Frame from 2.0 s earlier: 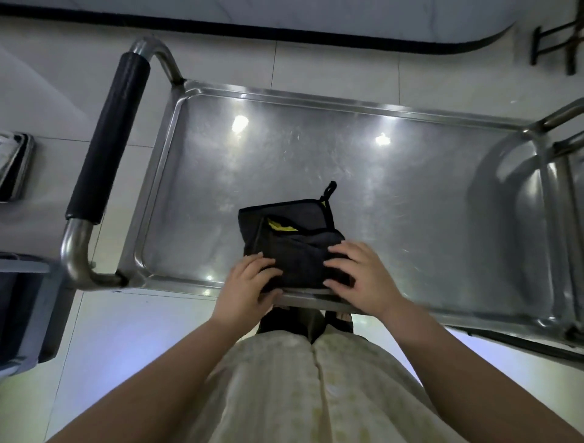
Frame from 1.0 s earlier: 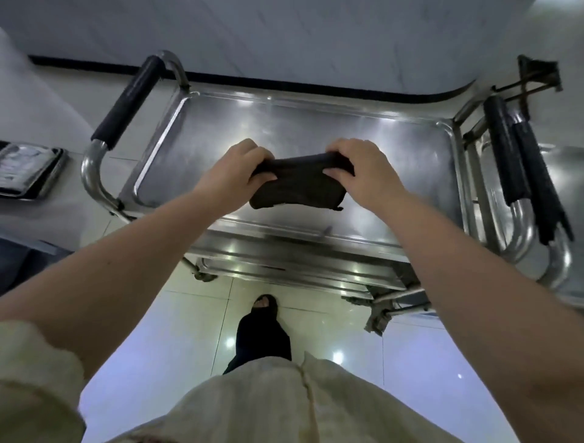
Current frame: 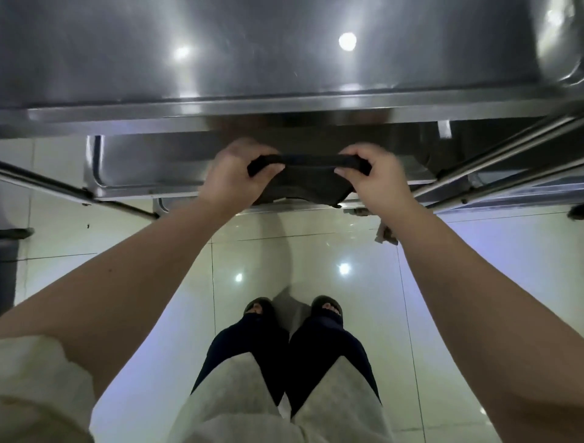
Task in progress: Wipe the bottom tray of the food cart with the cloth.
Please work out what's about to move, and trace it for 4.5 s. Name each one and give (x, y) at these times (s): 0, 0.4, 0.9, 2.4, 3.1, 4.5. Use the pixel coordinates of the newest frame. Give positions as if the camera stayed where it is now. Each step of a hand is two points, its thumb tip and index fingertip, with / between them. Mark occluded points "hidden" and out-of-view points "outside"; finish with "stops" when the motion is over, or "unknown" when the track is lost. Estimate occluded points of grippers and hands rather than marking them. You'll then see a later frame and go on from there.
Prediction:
black cleaning cloth: (306, 179) (361, 85) (366, 134) (342, 143) (408, 136) (399, 81)
left hand: (280, 163)/(282, 157) (340, 68)/(337, 67) (318, 118)/(328, 105) (291, 109)/(297, 89) (292, 100)/(288, 76) (281, 93)/(279, 71)
right hand: (338, 169)/(337, 156) (409, 67)/(413, 59) (370, 151)/(371, 146) (308, 128)/(316, 106) (383, 123)/(395, 103) (374, 73)/(385, 52)

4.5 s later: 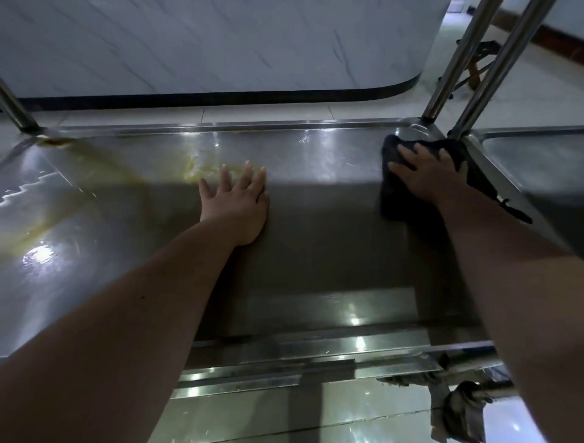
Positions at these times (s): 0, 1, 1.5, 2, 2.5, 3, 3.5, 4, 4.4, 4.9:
black cleaning cloth: (429, 179) (330, 210) (372, 247) (463, 262) (308, 283) (171, 245) (220, 235) (238, 186) (159, 192) (167, 196)
left hand: (264, 189)/(262, 164) (261, 190)/(257, 165) (265, 194)/(259, 169) (265, 195)/(261, 172) (285, 225)/(284, 191) (203, 244)/(190, 200) (248, 242)/(237, 195) (286, 184)/(273, 160) (211, 186)/(196, 159) (217, 190)/(202, 161)
right hand: (393, 170)/(401, 150) (282, 205)/(290, 177) (323, 235)/(335, 203) (409, 246)/(423, 216) (325, 233)/(327, 206) (316, 237)/(323, 206) (292, 214)/(297, 188) (293, 216)/(295, 186) (289, 215)/(292, 188) (287, 217)/(291, 191)

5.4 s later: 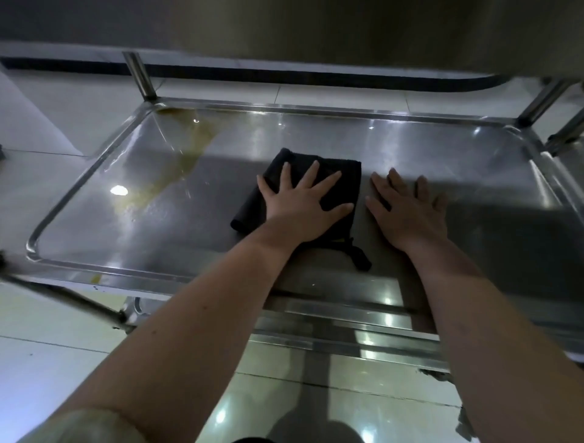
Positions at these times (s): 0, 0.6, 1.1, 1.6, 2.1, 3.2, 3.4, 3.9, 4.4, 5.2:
black cleaning cloth: (304, 199) (312, 217) (184, 220) (298, 247) (265, 243) (239, 240) (232, 240) (143, 250) (187, 255) (223, 237)
left hand: (352, 207)/(340, 172) (366, 223)/(351, 186) (234, 215)/(216, 180) (355, 262)/(340, 213) (326, 242)/(305, 198) (94, 200)/(109, 178) (85, 212)/(97, 186) (83, 216)/(92, 189) (82, 214)/(94, 190) (84, 218)/(95, 192)
right hand: (368, 196)/(375, 174) (369, 199)/(375, 176) (367, 218)/(371, 190) (367, 218)/(372, 191) (368, 219)/(373, 191) (181, 246)/(215, 206) (181, 249)/(213, 208) (60, 252)/(100, 212) (126, 270)/(155, 224) (153, 240)/(182, 205)

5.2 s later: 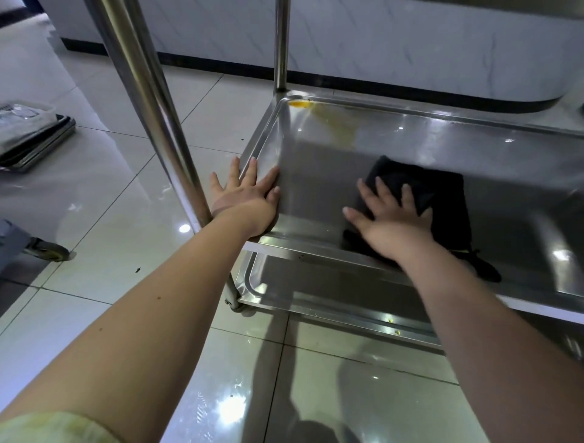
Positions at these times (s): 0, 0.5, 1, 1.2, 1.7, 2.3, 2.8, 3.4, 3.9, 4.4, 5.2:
black cleaning cloth: (415, 210) (390, 215) (390, 218) (366, 224) (363, 225) (404, 218) (381, 190) (420, 185) (340, 168) (432, 168) (352, 154)
left hand: (274, 185)/(275, 163) (276, 184)/(277, 162) (280, 222)/(288, 196) (282, 221)/(288, 193) (280, 222)/(288, 194) (290, 190)/(291, 166) (297, 200)/(296, 175) (292, 203)/(296, 177) (293, 202)/(284, 164) (309, 211)/(297, 178) (306, 209)/(285, 163)
right hand: (344, 209)/(358, 181) (327, 260)/(337, 209) (326, 232)/(327, 204) (292, 260)/(294, 222) (287, 260)/(307, 212) (367, 225)/(360, 198) (336, 167)/(336, 149) (377, 163)/(375, 141) (293, 151)/(293, 136) (388, 153)/(397, 140) (310, 146)/(310, 131)

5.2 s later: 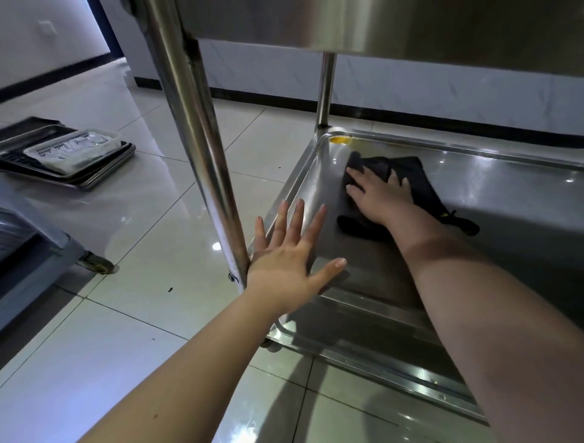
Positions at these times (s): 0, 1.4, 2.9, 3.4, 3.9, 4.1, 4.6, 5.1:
black cleaning cloth: (392, 194) (345, 219) (363, 229) (381, 240) (379, 238) (375, 228) (374, 218) (369, 216)
left hand: (341, 255)/(322, 204) (356, 220)/(353, 201) (411, 247)/(378, 209) (361, 215)/(350, 208) (365, 210)/(366, 204) (361, 171)/(369, 164) (350, 171)/(355, 164) (366, 208)/(368, 184)
right hand: (348, 184)/(348, 168) (387, 192)/(384, 174) (427, 212)/(431, 196) (389, 254)/(404, 246) (379, 233)/(389, 225) (391, 228)/(400, 228) (417, 205)/(415, 197) (372, 220)/(384, 193)

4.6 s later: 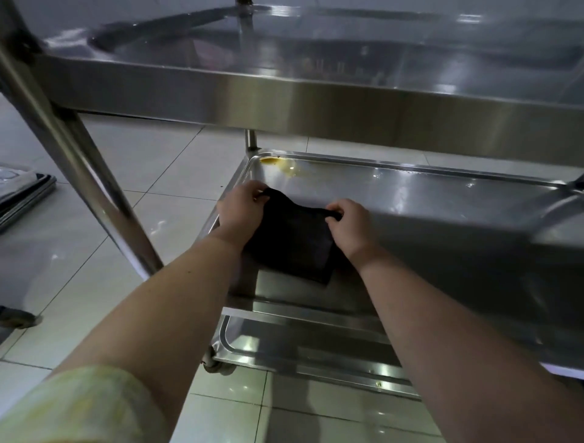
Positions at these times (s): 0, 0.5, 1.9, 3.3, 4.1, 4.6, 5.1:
black cleaning cloth: (292, 236) (288, 234) (351, 292) (440, 368) (495, 366) (492, 342) (397, 310)
left hand: (265, 196)/(269, 188) (283, 228)/(285, 205) (327, 269)/(315, 256) (380, 331)/(381, 312) (379, 334)/(381, 315) (379, 332)/(377, 311) (377, 333)/(373, 309)
right hand: (327, 220)/(325, 213) (287, 239)/(299, 212) (387, 274)/(377, 265) (429, 358)/(422, 337) (465, 345)/(476, 327) (467, 325)/(477, 309) (378, 305)/(380, 285)

